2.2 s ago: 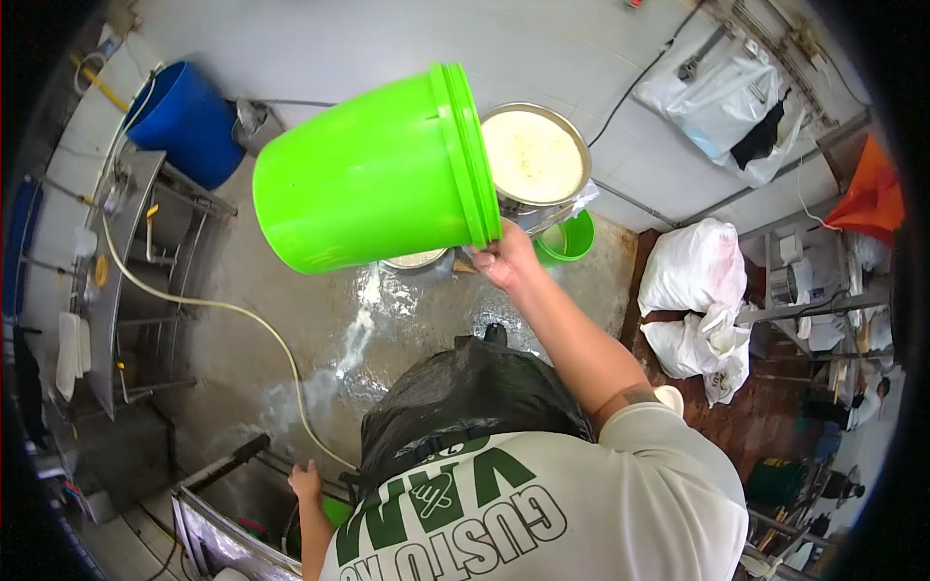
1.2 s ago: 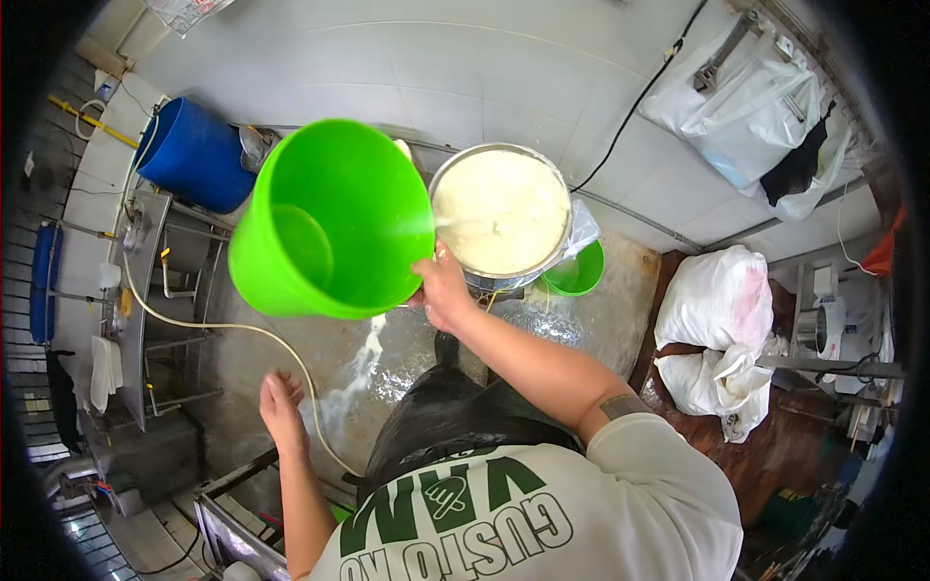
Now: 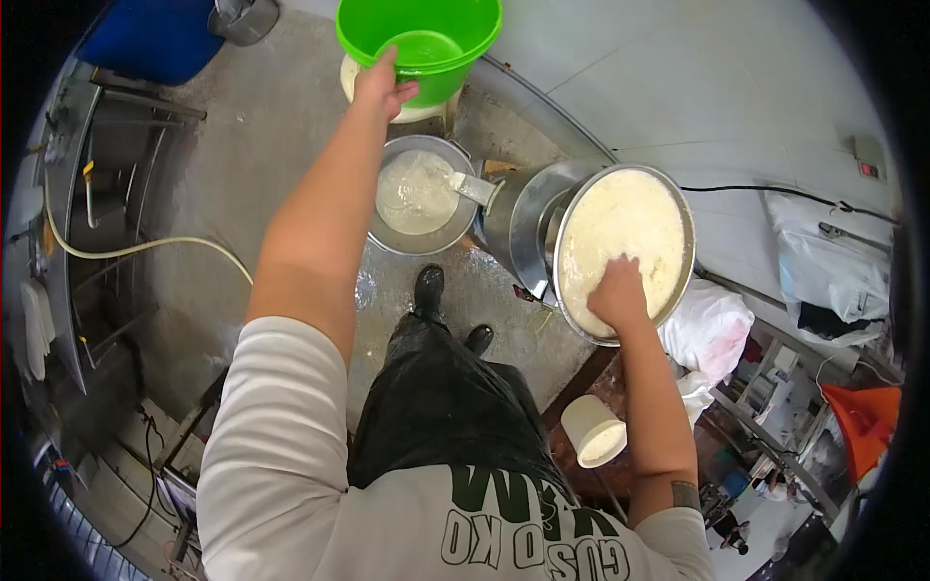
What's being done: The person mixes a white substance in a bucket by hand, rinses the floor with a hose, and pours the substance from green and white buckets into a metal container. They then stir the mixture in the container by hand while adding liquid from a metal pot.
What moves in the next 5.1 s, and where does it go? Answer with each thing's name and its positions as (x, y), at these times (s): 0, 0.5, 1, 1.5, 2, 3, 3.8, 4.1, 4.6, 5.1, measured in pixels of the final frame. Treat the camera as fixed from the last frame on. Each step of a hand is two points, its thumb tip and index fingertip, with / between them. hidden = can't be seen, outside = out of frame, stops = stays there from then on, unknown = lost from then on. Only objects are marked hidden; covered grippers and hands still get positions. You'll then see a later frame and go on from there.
large empty green bucket: (418, 36) (436, 25) stops
left hand: (393, 51)/(395, 58) (410, 238)/(406, 247) (427, 239)/(428, 239) (442, 233)/(442, 232) (449, 234)/(453, 241) (332, 362)/(329, 368) (413, 327)/(404, 329) (540, 258)/(545, 253) (605, 249)/(613, 242) (569, 236)/(577, 233)
right hand: (598, 292)/(606, 276) (635, 295)/(636, 291) (626, 281)/(637, 249) (607, 290)/(619, 254) (610, 304)/(620, 262) (607, 258)/(613, 253) (599, 281)/(594, 280) (600, 282)/(591, 273) (613, 298)/(607, 268) (587, 288)/(578, 280)

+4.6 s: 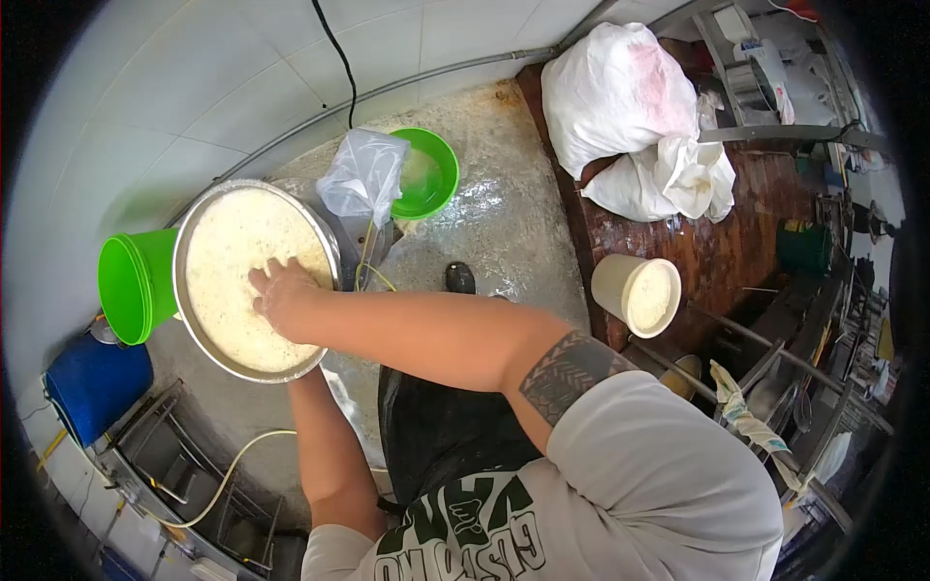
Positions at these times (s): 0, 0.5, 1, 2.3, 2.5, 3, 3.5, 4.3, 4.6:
green bucket with pulp: (421, 174) (421, 174) (421, 174) (421, 174) (421, 174) (421, 174) (422, 168) (406, 153) (406, 153)
white bucket of pulp: (636, 293) (636, 293) (636, 293) (636, 293) (636, 293) (636, 293) (636, 293) (646, 297) (614, 299)
left hand: (249, 295)/(263, 267) (243, 309)/(259, 286) (227, 310)/(241, 287) (490, 328)/(474, 328) (481, 278)/(461, 258) (448, 223)/(446, 200) (469, 217)/(448, 196) (629, 279)/(626, 271) (591, 293)/(584, 285)
right hand: (284, 320)/(265, 302) (293, 317)/(292, 312) (283, 314)/(281, 306) (640, 326)/(637, 327) (633, 333)/(632, 335) (611, 376)/(611, 377) (619, 362)/(617, 364) (659, 321)/(658, 324) (637, 316)/(639, 320)

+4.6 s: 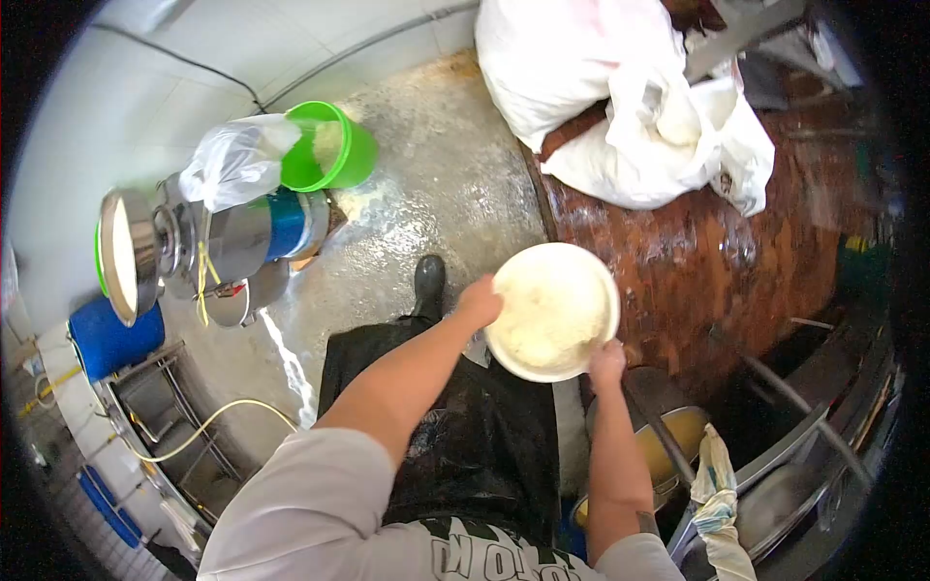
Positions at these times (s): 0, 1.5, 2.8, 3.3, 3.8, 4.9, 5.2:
white bucket of pulp: (552, 311) (61, 336) (63, 322) (60, 314) (68, 314) stops
left hand: (497, 296)/(495, 285) (33, 314)/(33, 324) (33, 305)/(36, 312) (31, 287)/(34, 296) (33, 317)/(38, 330) (33, 311)/(36, 323) (31, 307)/(35, 321)
right hand: (593, 339)/(601, 347) (74, 331)/(65, 304) (135, 281)/(142, 267) (101, 306)/(98, 299) (128, 282)/(132, 268) (163, 275)/(167, 262) (129, 282)/(135, 271)

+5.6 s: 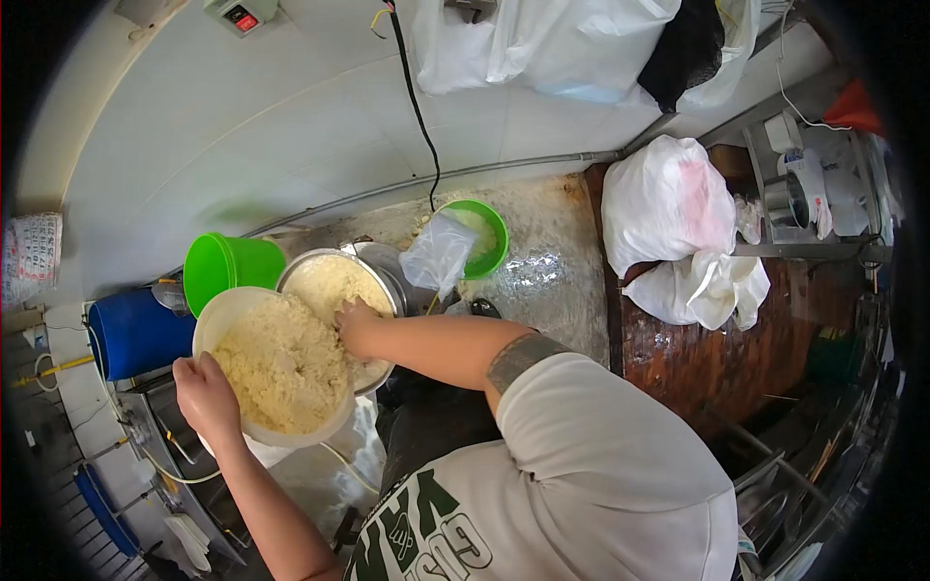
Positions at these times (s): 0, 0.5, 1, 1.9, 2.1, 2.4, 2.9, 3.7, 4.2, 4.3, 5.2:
white bucket of pulp: (273, 369) (273, 369) (231, 418) (237, 401) (246, 392) (252, 387) (263, 382) (271, 376) (272, 374) (272, 374) (277, 390)
left hand: (201, 355)/(200, 373) (203, 354)/(201, 371) (223, 368)/(217, 377) (189, 390)/(192, 401) (187, 388)/(192, 402) (190, 387)/(195, 402) (195, 381)/(198, 397) (198, 373)/(200, 391) (202, 370)/(204, 390) (202, 369)/(204, 389) (212, 361)/(205, 374)
right hand: (362, 358)/(348, 334) (364, 351)/(360, 343) (268, 389)/(251, 372) (348, 356)/(320, 322) (357, 354)/(337, 325) (363, 340)/(356, 325) (362, 340)/(362, 332) (372, 359)/(349, 329) (367, 347)/(360, 338) (367, 347)/(361, 339) (374, 365)/(341, 329)

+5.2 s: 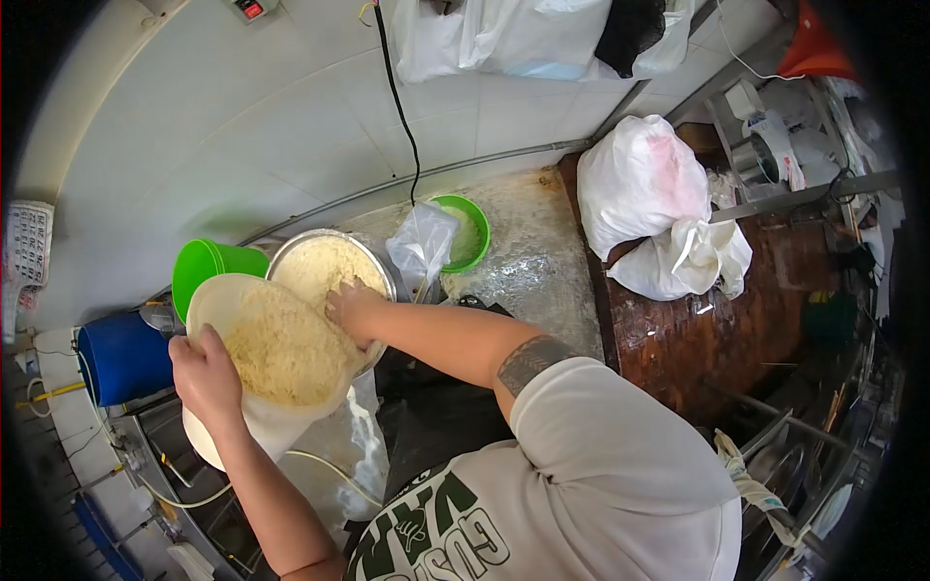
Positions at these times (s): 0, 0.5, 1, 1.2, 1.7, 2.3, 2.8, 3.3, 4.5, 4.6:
white bucket of pulp: (269, 360) (258, 374) (260, 359) (264, 353) (233, 368) (227, 377) (248, 361) (263, 355) (223, 403) (221, 407)
left hand: (203, 327)/(195, 347) (201, 330)/(190, 344) (204, 324)/(191, 336) (206, 324)/(195, 334) (228, 310)/(218, 322) (179, 361)/(179, 373) (190, 347)/(185, 359) (197, 338)/(193, 355) (235, 340)/(227, 353) (238, 348)/(230, 361)
right hand: (367, 346)/(332, 313) (362, 333)/(344, 318) (364, 331)/(357, 325) (361, 335)/(357, 326) (308, 392)/(294, 377) (343, 336)/(314, 308) (349, 323)/(348, 315) (370, 341)/(333, 310) (259, 391)/(247, 372) (252, 403)/(241, 386)

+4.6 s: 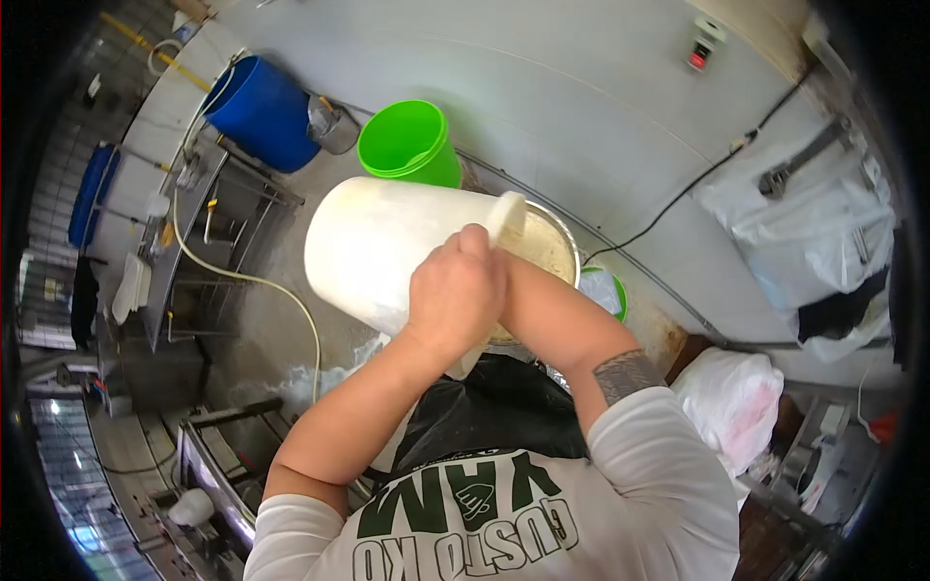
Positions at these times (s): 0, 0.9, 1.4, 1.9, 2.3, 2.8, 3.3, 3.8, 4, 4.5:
white bucket of pulp: (413, 264) (410, 251) (445, 253) (468, 262) (473, 262) (481, 263) (458, 266) (433, 269) (418, 260) (429, 262)
left hand: (488, 248)/(468, 247) (391, 192)/(372, 196) (404, 201)/(386, 212) (423, 199)/(402, 208) (437, 195)/(415, 205) (444, 194)/(423, 205) (434, 200)/(408, 203) (428, 208)/(400, 206) (425, 210)/(398, 212) (436, 214)/(410, 217)
right hand: (395, 274)/(396, 252) (509, 291)/(507, 245) (504, 295)/(508, 277) (514, 300)/(514, 270) (505, 312)/(504, 278) (505, 307)/(502, 296) (510, 320)/(512, 277) (493, 324)/(502, 281) (494, 317)/(502, 284) (496, 311)/(508, 293)

